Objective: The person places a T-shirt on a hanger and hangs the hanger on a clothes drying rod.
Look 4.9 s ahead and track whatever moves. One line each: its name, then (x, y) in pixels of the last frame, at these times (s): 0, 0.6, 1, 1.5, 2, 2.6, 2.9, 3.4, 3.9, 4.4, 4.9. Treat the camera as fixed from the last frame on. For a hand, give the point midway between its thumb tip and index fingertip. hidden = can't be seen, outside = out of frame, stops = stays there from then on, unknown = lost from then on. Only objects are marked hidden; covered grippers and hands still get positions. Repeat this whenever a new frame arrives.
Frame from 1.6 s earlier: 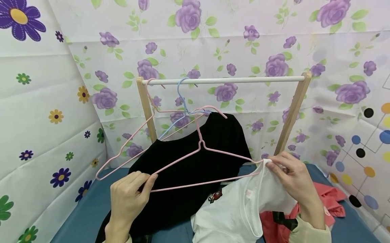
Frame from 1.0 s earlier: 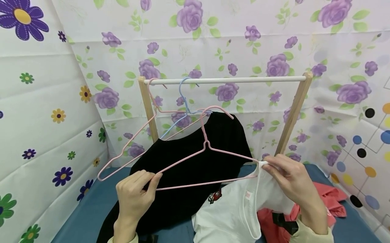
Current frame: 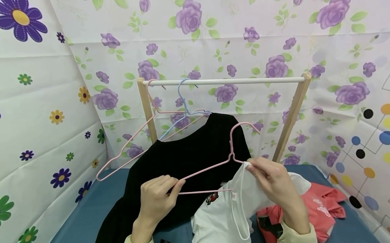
white T-shirt: (229, 211) (226, 213) (226, 213) (231, 212) (232, 203) (239, 207) (236, 209) (229, 206) (224, 206) stops
pink hanger: (232, 159) (238, 159) (245, 164) (253, 162) (254, 160) (263, 158) (267, 157) (269, 157) (276, 159) stops
left hand: (180, 183) (187, 184) (192, 185) (210, 194) (243, 234) (221, 223) (211, 205) (197, 200) (187, 198) (193, 198) (187, 186)
right hand: (242, 166) (238, 163) (237, 166) (244, 165) (245, 163) (252, 159) (256, 158) (257, 157) (265, 160) (263, 163) (261, 163)

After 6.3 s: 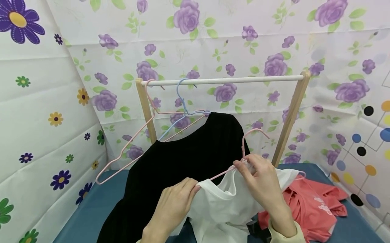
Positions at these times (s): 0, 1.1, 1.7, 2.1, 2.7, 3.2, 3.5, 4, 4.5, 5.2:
white T-shirt: (224, 206) (218, 206) (217, 204) (214, 200) (214, 194) (212, 193) (210, 191) (209, 188) (208, 185) (207, 176)
pink hanger: (244, 161) (219, 160) (212, 156) (207, 148) (215, 140) (213, 140) (211, 139) (209, 136) (206, 131) (202, 116)
left hand: (196, 187) (184, 180) (178, 176) (174, 173) (167, 174) (163, 172) (162, 172) (160, 171) (160, 169) (158, 159)
right hand: (233, 164) (237, 168) (246, 169) (254, 164) (260, 159) (259, 157) (266, 153) (277, 147) (272, 151) (270, 150)

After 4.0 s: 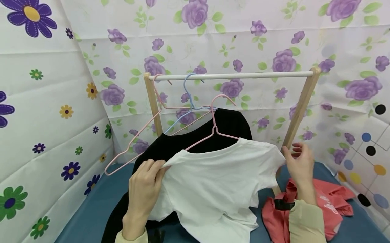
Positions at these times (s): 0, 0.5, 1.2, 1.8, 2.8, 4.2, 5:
white T-shirt: (215, 184) (214, 180) (213, 171) (213, 166) (214, 169) (209, 170) (209, 170)
pink hanger: (215, 132) (212, 127) (209, 112) (207, 103) (212, 109) stops
left hand: (166, 165) (166, 163) (165, 153) (166, 141) (171, 145) (133, 137) (135, 142)
right hand: (283, 145) (278, 149) stops

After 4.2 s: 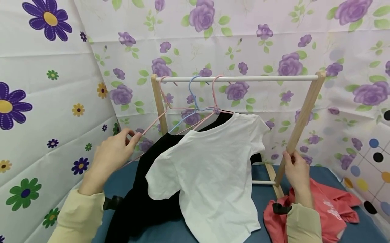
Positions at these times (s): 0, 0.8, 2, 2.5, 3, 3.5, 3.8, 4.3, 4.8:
pink hanger: (168, 108) (167, 107) (144, 113) (135, 127) (118, 128) (103, 130) (100, 130) (101, 132) (120, 132)
coral red T-shirt: (321, 207) (321, 207) (321, 207) (321, 207) (321, 207) (321, 207) (321, 207) (321, 207) (295, 209)
left hand: (139, 135) (141, 141) (133, 153) (128, 165) (115, 168) (103, 170) (101, 171) (100, 172) (111, 169)
right hand: (280, 150) (280, 151) (280, 151) (280, 150) (283, 155) (311, 168) (316, 173) (292, 172) (289, 182)

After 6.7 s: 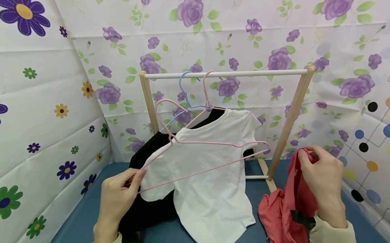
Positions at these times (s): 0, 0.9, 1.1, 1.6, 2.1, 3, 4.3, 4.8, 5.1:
pink hanger: (172, 140) (204, 147) (207, 147) (209, 149) (211, 149) (210, 142) (218, 141) (226, 144) (232, 146)
coral red T-shirt: (294, 201) (288, 204) (286, 204) (279, 201) (282, 202) (282, 197) (273, 197) stops
left hand: (144, 174) (167, 178) (170, 178) (168, 180) (167, 180) (170, 173) (178, 171) (183, 173) (188, 174)
right hand: (297, 148) (279, 151) (277, 151) (269, 152) (275, 154) (282, 156) (262, 155) (258, 155) (254, 155)

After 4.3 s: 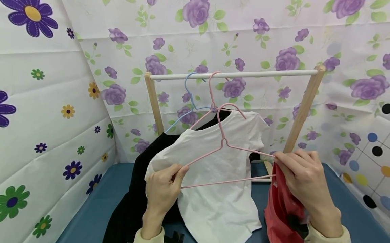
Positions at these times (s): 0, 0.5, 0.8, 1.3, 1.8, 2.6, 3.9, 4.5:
pink hanger: (224, 143) (232, 146) (238, 148) (248, 153) (264, 161) (272, 158) (306, 151) (307, 152)
coral red T-shirt: (285, 206) (285, 206) (284, 204) (283, 207) (288, 211) (287, 213) (288, 202) (269, 206)
left hand: (183, 173) (188, 175) (193, 176) (201, 179) (216, 182) (258, 209) (239, 211) (204, 187)
right hand: (270, 158) (266, 158) (262, 158) (256, 158) (255, 162) (260, 159) (292, 152) (292, 155)

